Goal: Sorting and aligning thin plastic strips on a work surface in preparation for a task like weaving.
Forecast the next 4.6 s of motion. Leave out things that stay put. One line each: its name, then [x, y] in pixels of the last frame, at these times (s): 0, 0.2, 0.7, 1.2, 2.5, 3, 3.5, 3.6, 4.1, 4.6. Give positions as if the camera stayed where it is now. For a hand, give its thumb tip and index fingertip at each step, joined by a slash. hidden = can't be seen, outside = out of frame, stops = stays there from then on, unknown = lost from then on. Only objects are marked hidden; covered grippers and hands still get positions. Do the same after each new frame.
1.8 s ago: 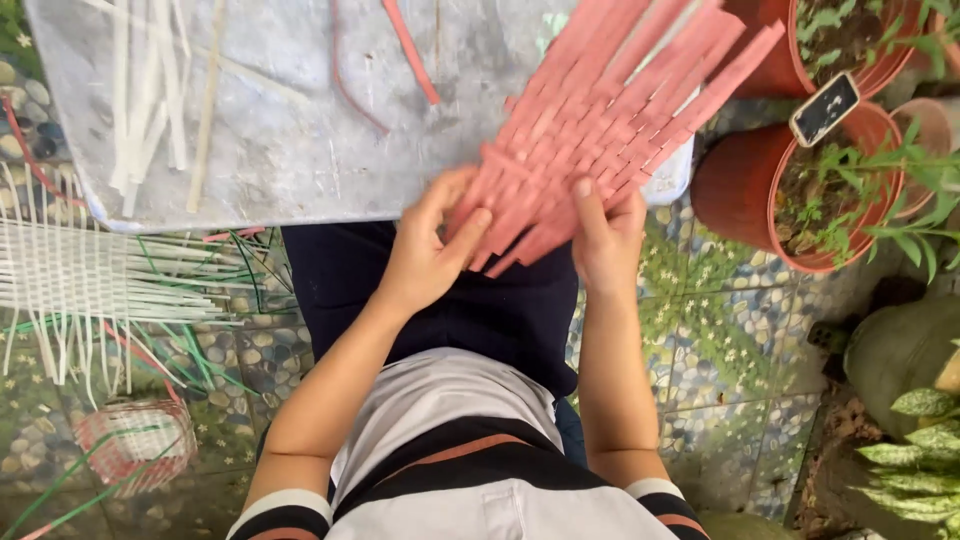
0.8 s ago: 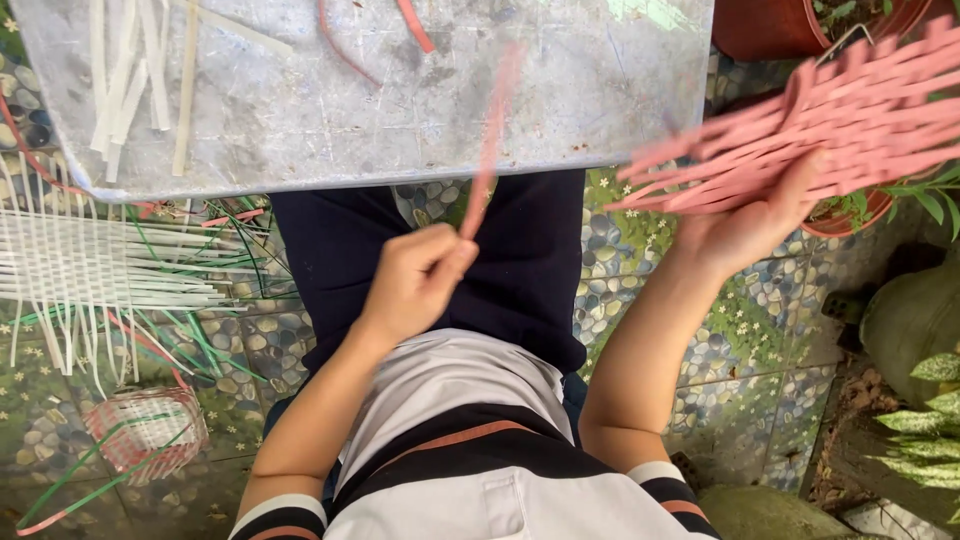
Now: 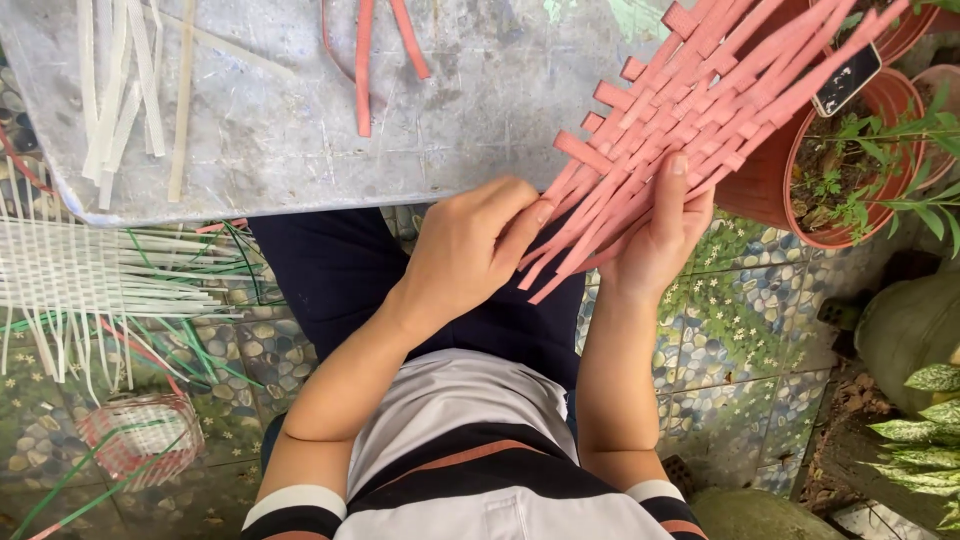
woven pink strip mat: [682, 127] [763, 111] [688, 116] [779, 123] [700, 108] [661, 111] [722, 113] [685, 108] [779, 140] [673, 115]
pink plastic strip: hidden [605, 137] [415, 79] stops
pink plastic strip: hidden hidden hidden [402, 85] [489, 47] stops
pink plastic strip: hidden hidden hidden hidden [579, 155] [345, 70] stops
left hand: [542, 205]/[523, 223] [516, 213]/[507, 234] [533, 216]/[520, 153] [387, 155]/[374, 174] [511, 220]/[496, 236] [532, 214]/[521, 187] [413, 148]/[366, 94] [508, 193]/[467, 135] [402, 169]/[396, 195] [546, 228]/[531, 243]
right hand: [680, 164]/[692, 128] [753, 133]/[745, 122] [673, 152]/[685, 101] [765, 152]/[792, 109] [697, 134]/[682, 124] [645, 134]/[639, 132] [716, 137]/[696, 132] [666, 136]/[641, 134] [772, 149]/[756, 142] [679, 146]/[641, 133]

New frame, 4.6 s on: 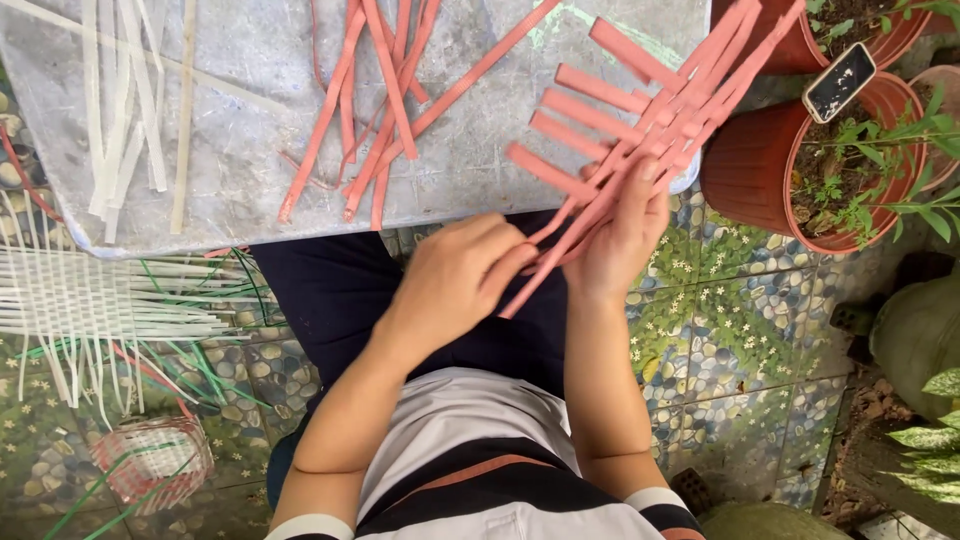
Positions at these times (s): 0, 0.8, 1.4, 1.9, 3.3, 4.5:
woven pink strip mat: [653, 135] [680, 138] [736, 155] [752, 154] [637, 95] [649, 110]
pink plastic strip: hidden [539, 154] [381, 84] [340, 124] stops
pink plastic strip: hidden hidden hidden [540, 148] [425, 107] [425, 107]
thin pink plastic strip: hidden hidden hidden hidden [377, 129] [337, 141]
left hand: [533, 249]/[519, 263] [465, 229]/[452, 253] [374, 167]/[330, 119] [451, 237]/[439, 260] [235, 174]/[274, 206] [441, 205]/[462, 175]
right hand: [659, 165]/[623, 153] [707, 144]/[670, 126] [743, 178]/[728, 134] [766, 172]/[758, 134] [647, 82]/[598, 86] [609, 136]/[609, 125]

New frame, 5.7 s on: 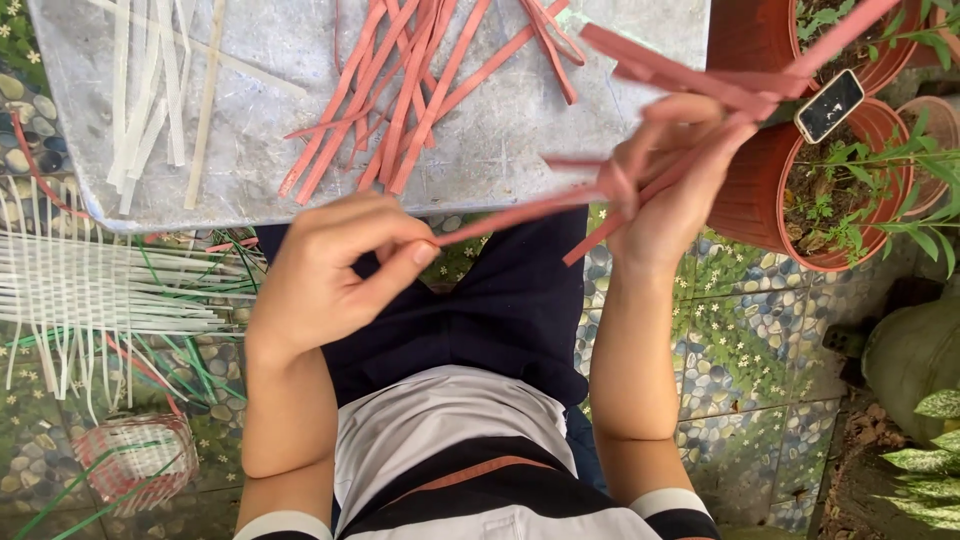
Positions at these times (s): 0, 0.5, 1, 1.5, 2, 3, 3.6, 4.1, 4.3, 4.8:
woven pink strip mat: [713, 112] [697, 153] [646, 189] [720, 130] [657, 140] [520, 207] hidden hidden hidden hidden
bent pink plastic strip: [525, 210] [525, 244] [506, 271] [492, 139] [451, 59] hidden hidden hidden hidden hidden
creased pink plastic strips: hidden hidden hidden hidden hidden hidden [461, 264] [506, 224] [486, 274] [520, 263]
left hand: [431, 241]/[425, 256] [445, 255]/[440, 272] [426, 338]/[423, 342] [379, 177]/[368, 208] [392, 94]/[376, 67] [529, 229]/[520, 255] [468, 237]/[491, 239] [524, 255]/[494, 257] [522, 247]/[504, 255] [531, 261]/[533, 285]
right hand: [740, 132]/[648, 119] [609, 237]/[600, 219] [596, 220]/[597, 217] [695, 172]/[625, 140] [654, 196]/[598, 184] [557, 209]/[557, 253] [534, 66]/[545, 38] [507, 226]/[471, 223] [503, 233]/[500, 259] [515, 246]/[503, 206]

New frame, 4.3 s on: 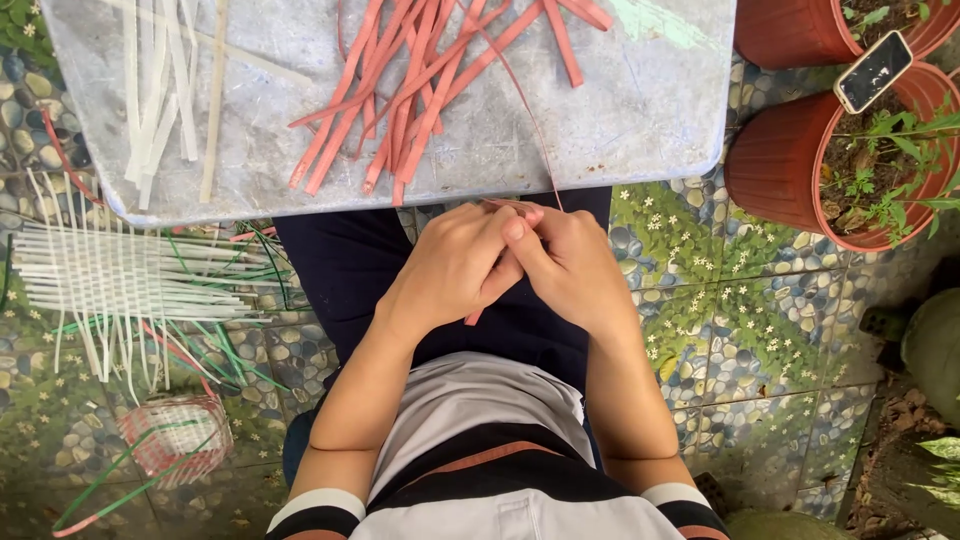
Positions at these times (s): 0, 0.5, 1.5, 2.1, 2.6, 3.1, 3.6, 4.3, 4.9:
creased pink plastic strips: [495, 262] [530, 251] [524, 292] [618, 83] [607, 7] [639, 17] outside [622, 112] [705, 33]
left hand: [531, 235]/[513, 243] [541, 249]/[544, 273] [538, 256]/[539, 306] [523, 136]/[529, 183] [550, 66]/[578, 93] [553, 115]/[552, 147] [560, 73]/[562, 116] [550, 71]/[545, 133] [571, 106]/[560, 139]
right hand: [512, 221]/[511, 246] [524, 233]/[511, 192] [528, 253]/[533, 253] outside/[750, 1] outside outside [587, 26]/[591, 31] [571, 73]/[577, 85] [672, 30]/[655, 41]

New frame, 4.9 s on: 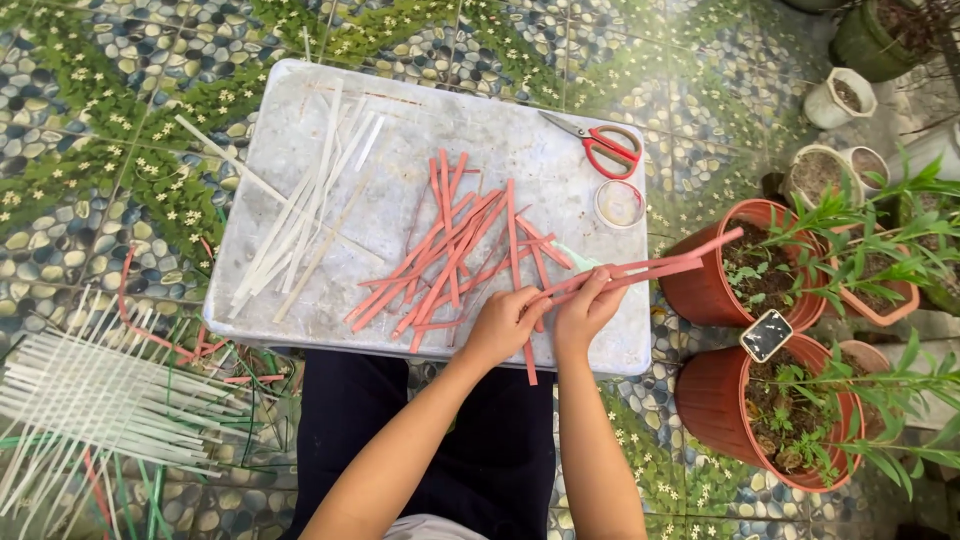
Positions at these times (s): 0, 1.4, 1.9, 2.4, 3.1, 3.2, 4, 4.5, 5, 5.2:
creased pink plastic strips: [622, 274] [618, 264] [618, 280] [616, 245] [512, 238] [512, 238] [512, 238] hidden hidden hidden
folded pink plastic strip: [537, 245] [537, 245] [537, 245] [537, 245] [541, 236] [541, 235] [547, 230] [561, 238] [567, 236] [547, 242]
folded pink plastic strip: hidden hidden hidden hidden hidden hidden hidden hidden [436, 223] [387, 276]
left hand: [547, 300]/[539, 320] [552, 298]/[548, 298] [547, 296]/[533, 314] [546, 286]/[549, 292] [510, 262]/[504, 248] [494, 244]/[447, 205] [483, 269]/[458, 214] [545, 266]/[522, 228] [430, 251]/[432, 233] [385, 304]/[395, 290]
right hand: [606, 271]/[597, 276] [580, 269]/[573, 276] [579, 278]/[570, 282] [565, 264]/[558, 269] [561, 248]/[548, 251] [567, 245]/[556, 245] [554, 247]/[555, 233] [564, 247]/[566, 229] [584, 253]/[577, 247] [573, 248]/[568, 236]

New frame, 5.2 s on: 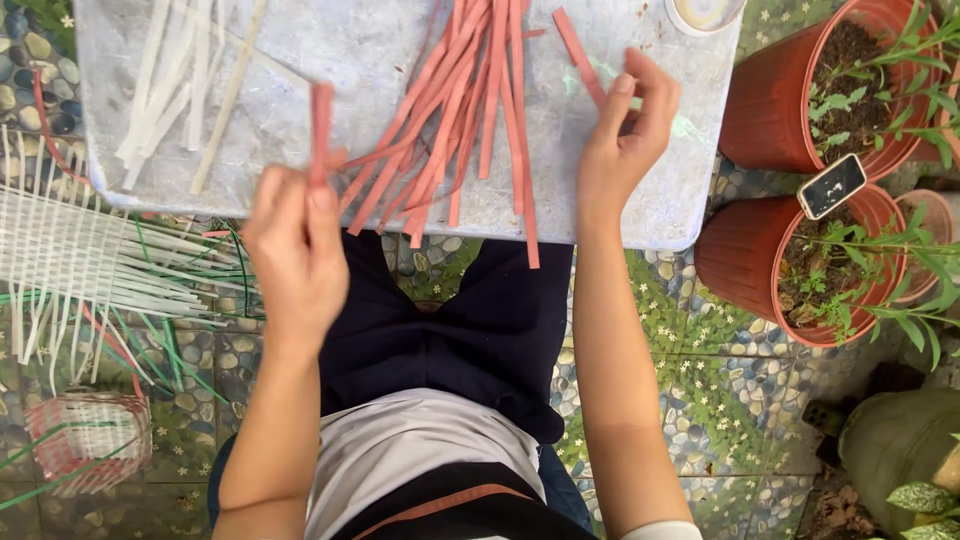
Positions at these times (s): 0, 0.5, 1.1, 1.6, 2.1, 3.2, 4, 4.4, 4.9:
folded pink plastic strip: [582, 63] [580, 107] stops
folded pink plastic strip: [319, 138] [488, 305] [485, 402] [535, 333] [538, 323] [533, 325] [507, 352] [495, 356] [507, 391]
left hand: [319, 189]/[341, 159] [467, 324]/[469, 312] [461, 434]/[465, 421] [352, 167]/[349, 178] [348, 220]/[356, 218] [375, 202]/[390, 194] [489, 382]/[500, 380] [447, 366]/[469, 354] [474, 405]/[494, 413]
right hand: [629, 80]/[622, 55] [490, 301]/[464, 315] [482, 386]/[463, 395] [512, 339]/[494, 357] [530, 334]/[503, 336] [516, 334]/[496, 335] [515, 357]/[511, 357] [519, 384]/[517, 397] [539, 375]/[529, 376]

